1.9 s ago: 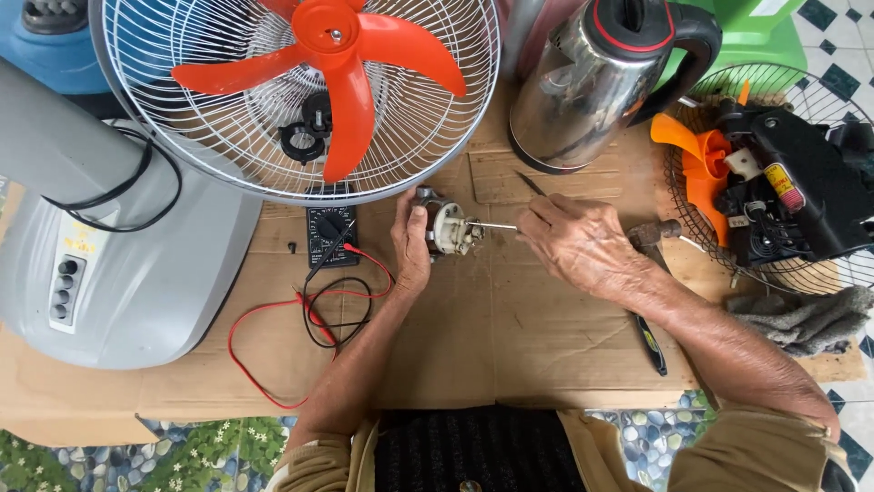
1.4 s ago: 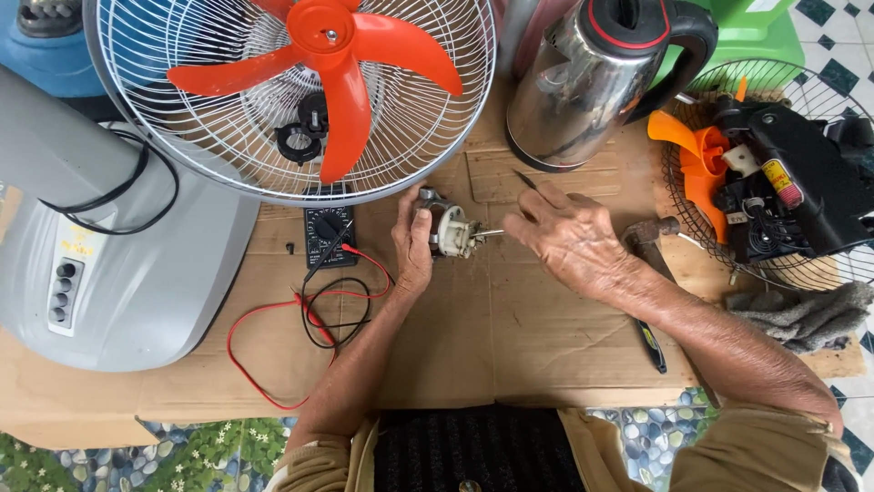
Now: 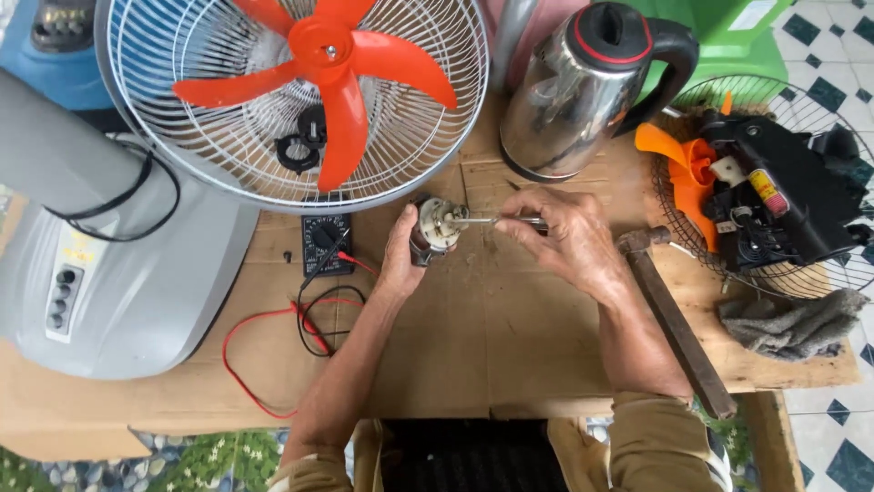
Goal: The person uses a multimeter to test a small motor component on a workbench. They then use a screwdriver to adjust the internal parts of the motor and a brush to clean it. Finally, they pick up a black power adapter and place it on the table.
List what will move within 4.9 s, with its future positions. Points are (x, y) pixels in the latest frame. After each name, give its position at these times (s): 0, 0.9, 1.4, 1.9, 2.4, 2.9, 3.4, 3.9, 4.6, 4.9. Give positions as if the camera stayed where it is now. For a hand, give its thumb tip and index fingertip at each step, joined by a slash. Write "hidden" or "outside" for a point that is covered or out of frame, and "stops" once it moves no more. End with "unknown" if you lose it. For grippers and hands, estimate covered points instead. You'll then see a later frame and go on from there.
small motor with white plastic housing: (436, 227) (436, 228) (440, 228) (444, 229) (448, 227) (448, 229) (450, 228) stops
slim clear-handled screwdriver: (503, 220) (507, 218) (507, 219) (521, 234) (531, 250) (532, 251) (533, 252) (527, 253) (530, 260) (523, 264)
left hand: (414, 207)/(433, 203) (419, 208)/(430, 200) (428, 210)/(433, 198) (433, 211)/(422, 185) (438, 214)/(419, 182) (435, 216)/(419, 185) (438, 217)/(416, 181) (443, 221)/(429, 187) (443, 225)/(421, 187) (440, 227)/(424, 191)
right hand: (500, 223)/(501, 210) (507, 219)/(506, 212) (509, 226)/(510, 216) (526, 237)/(514, 228) (533, 259)/(529, 241) (525, 259)/(553, 266) (533, 272)/(534, 262) (524, 258)/(513, 254) (527, 267)/(527, 275) (524, 268)/(519, 262)

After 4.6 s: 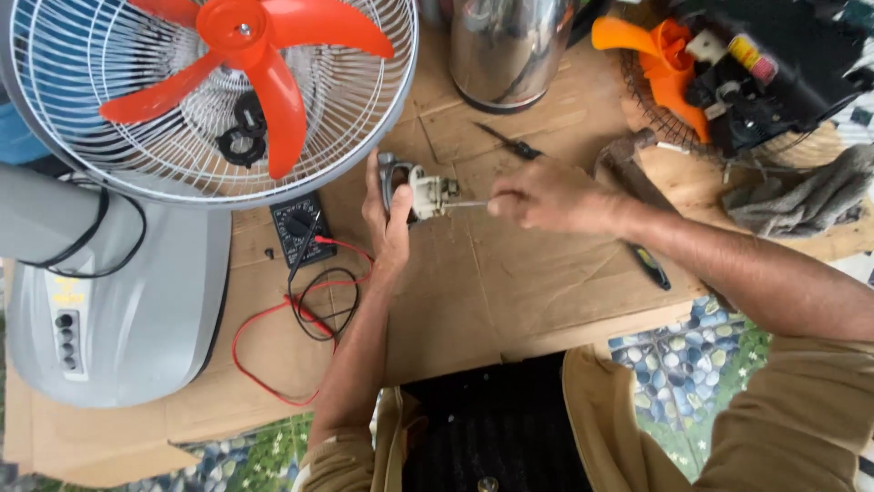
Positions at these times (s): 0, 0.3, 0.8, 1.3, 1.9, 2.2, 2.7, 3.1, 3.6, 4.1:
small motor with white plastic housing: (419, 193) (420, 192) (421, 197) (422, 195) (424, 202) (414, 201) (418, 207) stops
slim clear-handled screwdriver: (497, 202) (490, 208) (484, 231) (482, 227) (491, 225) (501, 226) (477, 248) (476, 248) (490, 251) (487, 249)
left hand: (404, 188)/(373, 154) (402, 191)/(377, 157) (406, 191)/(384, 160) (404, 187)/(386, 151) (417, 195)/(389, 155) (393, 192)/(385, 157) (394, 196)/(398, 159) (394, 197)/(398, 158) (413, 208)/(397, 156) (416, 197)/(400, 155)
right hand: (495, 210)/(499, 218) (491, 212)/(487, 207) (486, 242)/(482, 220) (484, 227)/(477, 218) (493, 236)/(497, 228) (514, 238)/(501, 218) (485, 253)/(473, 239) (483, 254)/(473, 241) (501, 259)/(487, 248) (504, 257)/(486, 239)

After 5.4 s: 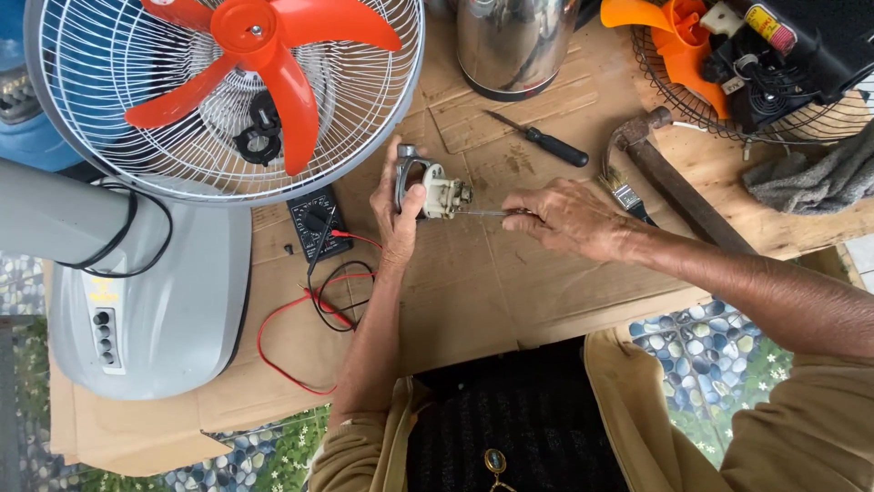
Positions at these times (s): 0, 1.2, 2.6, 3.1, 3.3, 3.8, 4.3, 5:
slim clear-handled screwdriver: (508, 212) (499, 201) (508, 214) (496, 203) (498, 211) (498, 202) (499, 195) (499, 188)
left hand: (423, 186)/(398, 139) (412, 177)/(398, 146) (405, 180)/(395, 140) (395, 179)/(383, 148) (403, 180)/(384, 143) (398, 178)/(381, 149) (401, 178)/(389, 151) (407, 178)/(395, 156)
right hand: (508, 221)/(496, 214) (497, 206)/(502, 194) (508, 210)/(501, 222) (498, 208)/(501, 206) (504, 216)/(496, 228) (495, 199)/(489, 202) (497, 204)/(496, 195) (489, 184)/(495, 190)

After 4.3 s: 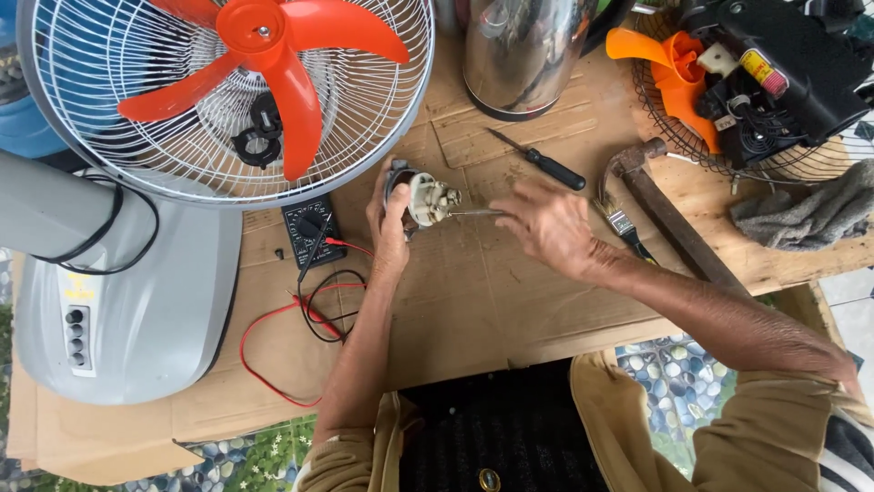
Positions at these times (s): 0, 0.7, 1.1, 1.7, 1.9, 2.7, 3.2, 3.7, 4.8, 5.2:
slim clear-handled screwdriver: (501, 210) (503, 204) (509, 216) (506, 203) (508, 213) (510, 208) (509, 211) (510, 211) (495, 206) (482, 220)
left hand: (405, 188)/(393, 160) (409, 188)/(398, 165) (414, 191)/(392, 153) (400, 188)/(388, 159) (407, 191)/(388, 157) (414, 189)/(393, 157) (420, 189)/(407, 162) (413, 185)/(396, 157) (400, 184)/(404, 171) (385, 180)/(420, 171)
right hand: (498, 219)/(497, 210) (494, 199)/(499, 206) (509, 226)/(488, 215) (511, 205)/(508, 204) (500, 229)/(497, 208) (515, 204)/(524, 206) (519, 206)/(527, 217) (504, 212)/(515, 204) (500, 203)/(497, 207) (477, 216)/(480, 203)

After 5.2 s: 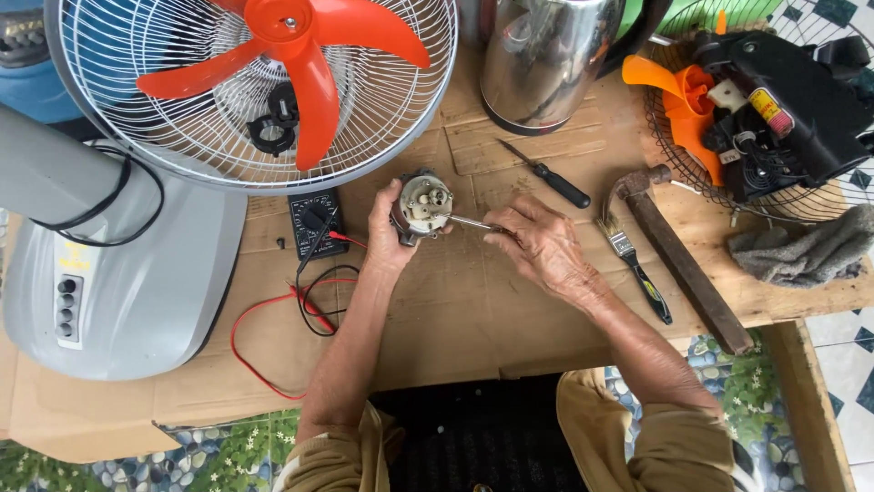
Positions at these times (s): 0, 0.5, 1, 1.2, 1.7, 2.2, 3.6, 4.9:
slim clear-handled screwdriver: (490, 227) (522, 203) (491, 223) (497, 222) (497, 230) (497, 234) (508, 224) (508, 220)
left hand: (396, 179)/(430, 174) (385, 185)/(428, 162) (388, 184)/(421, 161) (391, 189)/(424, 161) (391, 203)/(413, 155) (390, 203)/(406, 152) (403, 199)/(400, 155) (418, 204)/(409, 158)
right hand: (485, 222)/(490, 210) (529, 208)/(517, 199) (497, 231)/(492, 217) (500, 228)/(495, 215) (501, 237)/(497, 226) (502, 239)/(499, 229) (511, 230)/(500, 215) (516, 224)/(510, 215)

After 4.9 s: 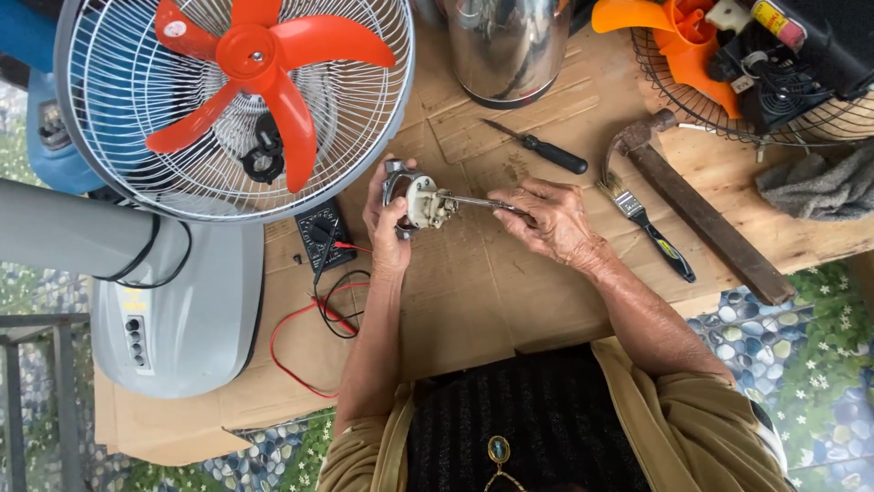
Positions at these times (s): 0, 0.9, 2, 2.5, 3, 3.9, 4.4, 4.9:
small motor with white plastic housing: (417, 201) (415, 197) (428, 200) (420, 204) (425, 223) (464, 219) (451, 219) (448, 223)
slim clear-handled screwdriver: (489, 202) (503, 199) (518, 191) (519, 206) (506, 216) (530, 210) stops
small paintbrush with black and yellow handle: (646, 225) (646, 225) (646, 225) (646, 225) (646, 225) (639, 218) (520, 220) (544, 204)
left hand: (403, 201)/(388, 158) (413, 196)/(380, 157) (418, 194)/(401, 153) (427, 213)/(378, 155) (410, 215)/(396, 187) (454, 220)/(432, 166) (420, 201)/(441, 168) (415, 202)/(431, 170)
right hand: (496, 205)/(491, 198) (501, 202)/(506, 191) (531, 193)/(531, 195) (524, 202)/(527, 225) (511, 221)/(506, 209) (630, 234)/(654, 223) (545, 229)/(532, 229) (578, 206)/(555, 204)

